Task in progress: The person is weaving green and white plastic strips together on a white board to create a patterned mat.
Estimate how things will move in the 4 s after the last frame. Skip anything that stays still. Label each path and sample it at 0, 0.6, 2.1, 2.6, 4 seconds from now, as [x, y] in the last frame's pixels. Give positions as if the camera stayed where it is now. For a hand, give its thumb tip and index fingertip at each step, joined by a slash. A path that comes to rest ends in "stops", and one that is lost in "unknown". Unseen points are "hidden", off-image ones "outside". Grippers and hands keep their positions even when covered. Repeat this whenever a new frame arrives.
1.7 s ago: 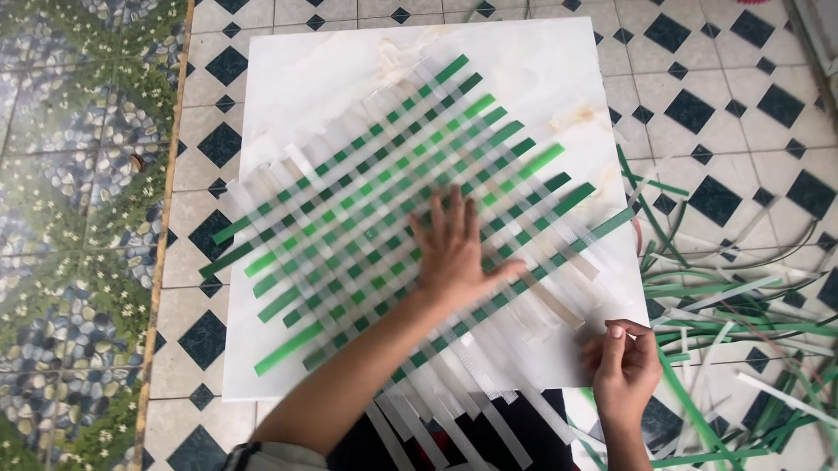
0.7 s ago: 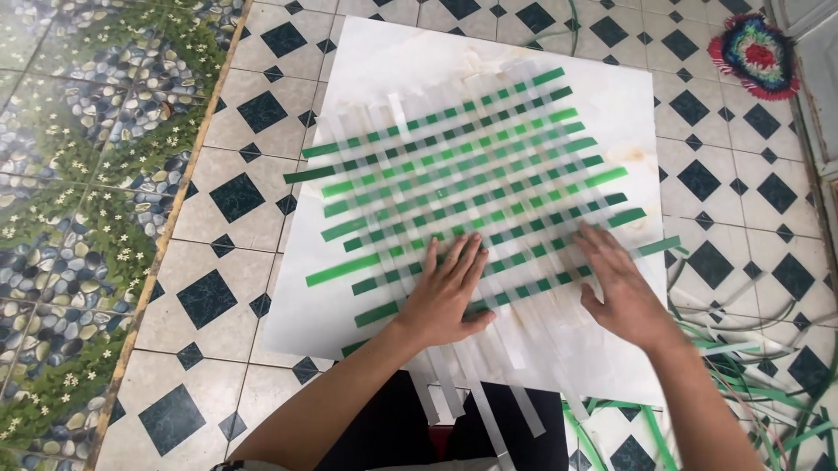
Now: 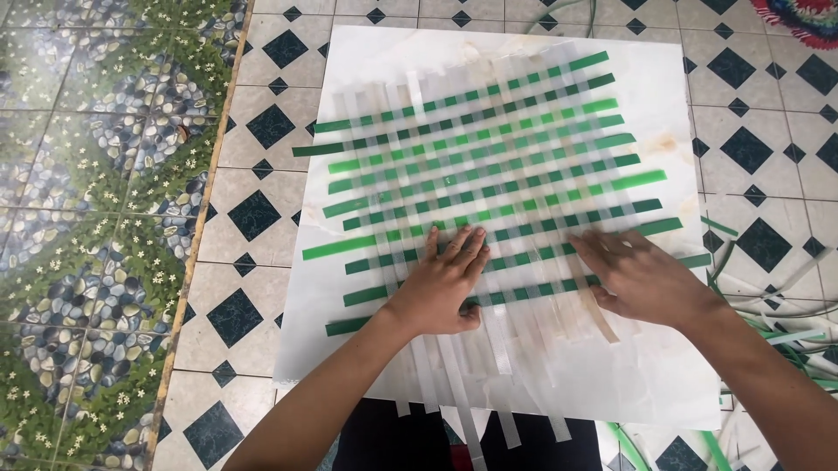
right hand: [595, 289]/[572, 237] [590, 276]/[570, 237] [668, 243]/[659, 225] [684, 275]/[672, 294] [677, 282]/[674, 289]

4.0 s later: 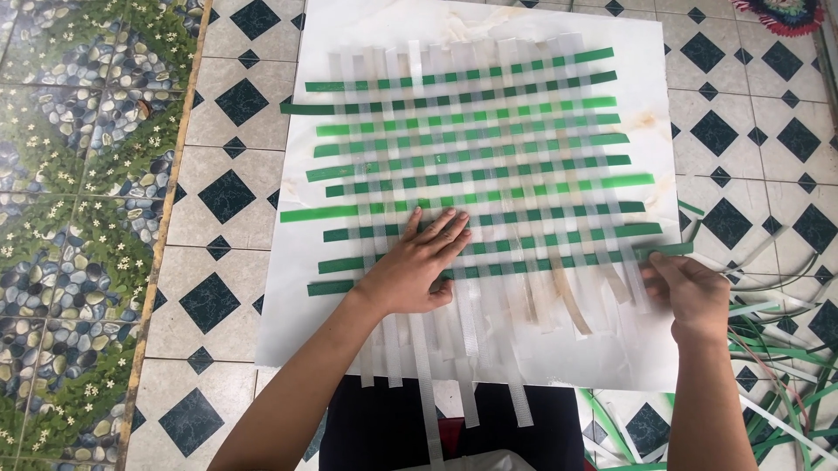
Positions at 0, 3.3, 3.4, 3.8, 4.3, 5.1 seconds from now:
right hand: [654, 257]/[652, 264] [507, 305]/[544, 253] [503, 293]/[546, 241] [484, 242]/[516, 202] [483, 255]/[517, 209] [482, 254]/[517, 209]

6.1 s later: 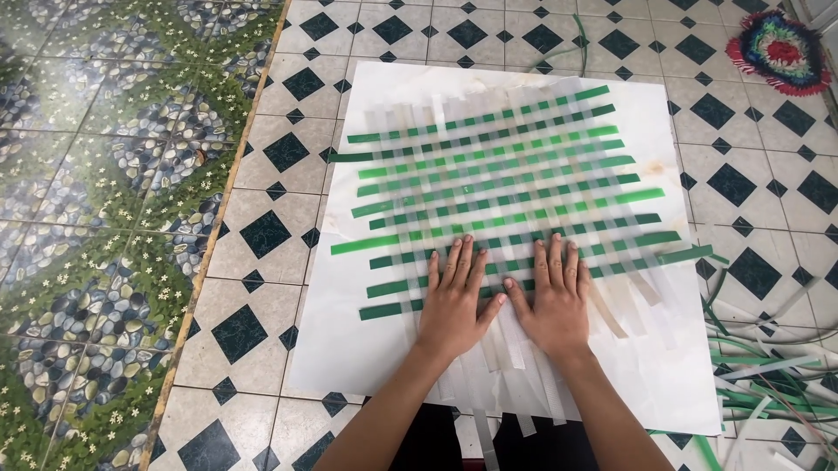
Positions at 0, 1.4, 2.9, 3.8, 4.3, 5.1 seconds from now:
left hand: [506, 297]/[485, 252] [503, 295]/[482, 250] [503, 296]/[482, 250] [502, 295]/[481, 249] [508, 299]/[481, 250] [460, 168]/[437, 124]

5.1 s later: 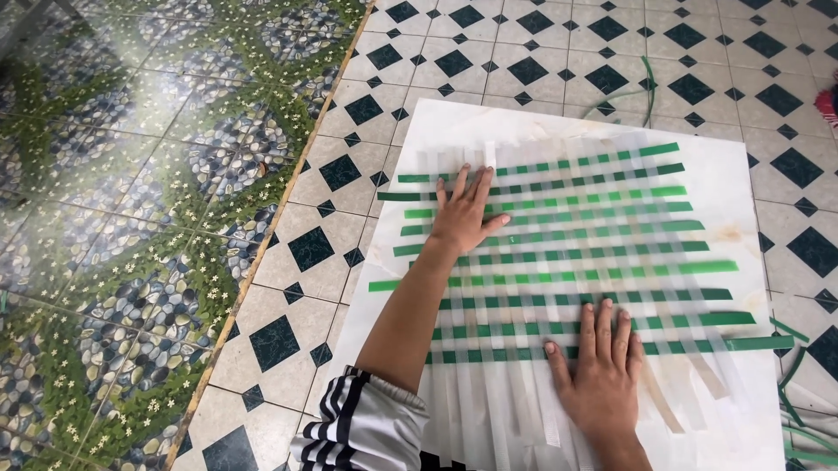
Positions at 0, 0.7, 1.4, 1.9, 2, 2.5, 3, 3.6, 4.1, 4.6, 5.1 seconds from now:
left hand: [509, 217]/[490, 170] [509, 215]/[489, 174] [562, 205]/[529, 142] [571, 179]/[536, 144] [570, 178]/[537, 146] [563, 195]/[536, 165] [541, 194]/[511, 169] [525, 264]/[507, 227] [518, 274]/[501, 236] [514, 273]/[499, 241] [492, 312]/[459, 264]
right hand: [550, 349]/[589, 305] [550, 348]/[590, 305] [552, 347]/[592, 304] [553, 345]/[594, 302] [553, 344]/[594, 303] [553, 345]/[594, 302] [554, 346]/[594, 304] [556, 344]/[592, 306] [418, 418]/[360, 400] outside/[285, 464] [596, 305]/[636, 265]

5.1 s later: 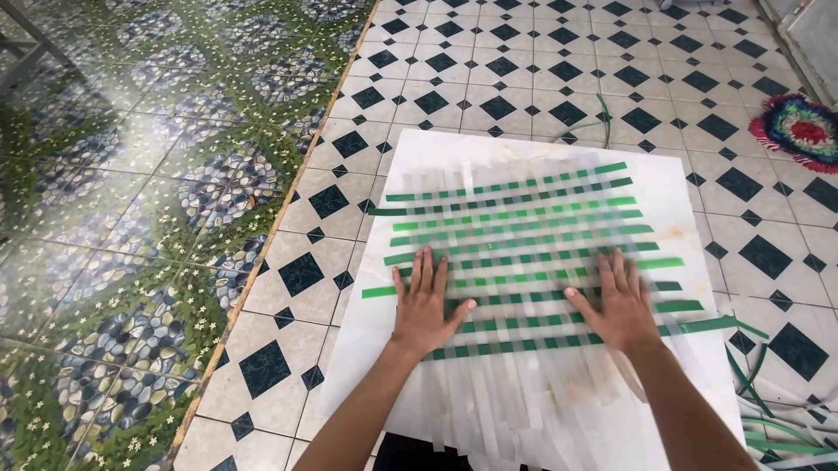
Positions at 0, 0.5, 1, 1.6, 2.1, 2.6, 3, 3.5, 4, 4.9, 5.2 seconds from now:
left hand: [477, 300]/[446, 263] [500, 275]/[469, 238] [491, 271]/[470, 239] stops

